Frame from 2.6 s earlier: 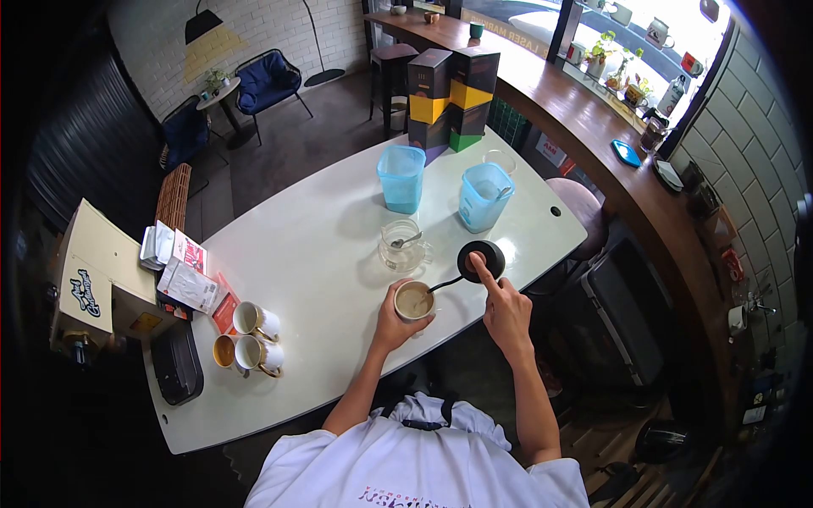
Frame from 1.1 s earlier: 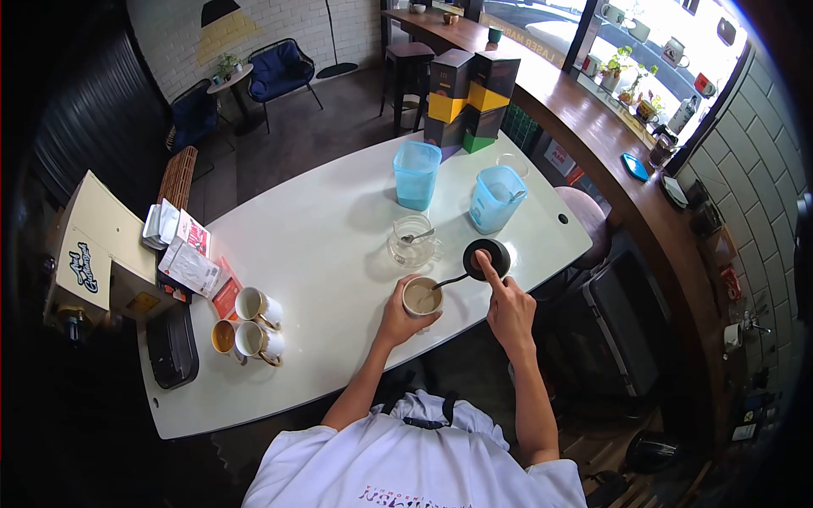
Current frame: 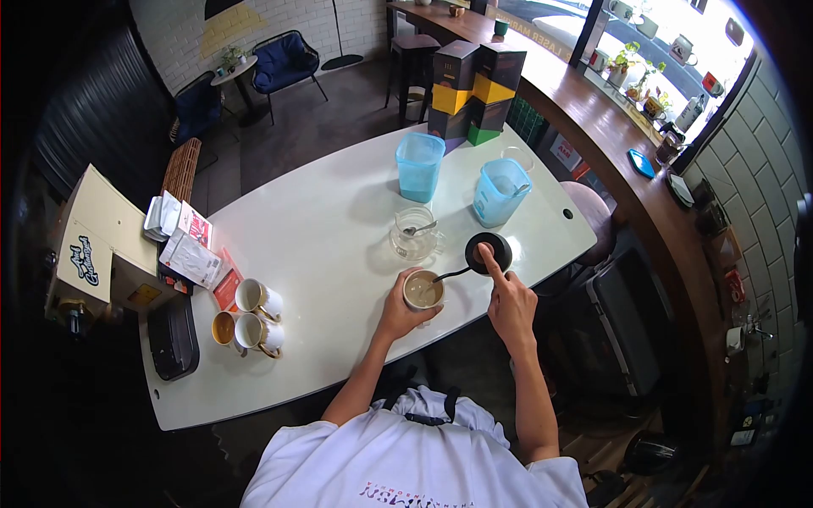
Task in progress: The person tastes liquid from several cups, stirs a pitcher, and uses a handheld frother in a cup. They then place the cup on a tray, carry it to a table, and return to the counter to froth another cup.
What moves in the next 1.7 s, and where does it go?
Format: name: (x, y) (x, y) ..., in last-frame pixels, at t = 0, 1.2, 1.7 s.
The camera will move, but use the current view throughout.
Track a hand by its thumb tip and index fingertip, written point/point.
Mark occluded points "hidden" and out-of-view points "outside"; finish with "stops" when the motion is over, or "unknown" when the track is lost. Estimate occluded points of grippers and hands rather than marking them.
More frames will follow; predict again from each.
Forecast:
right hand: (501, 285)/(486, 242) (495, 291)/(495, 244) (498, 279)/(505, 240)

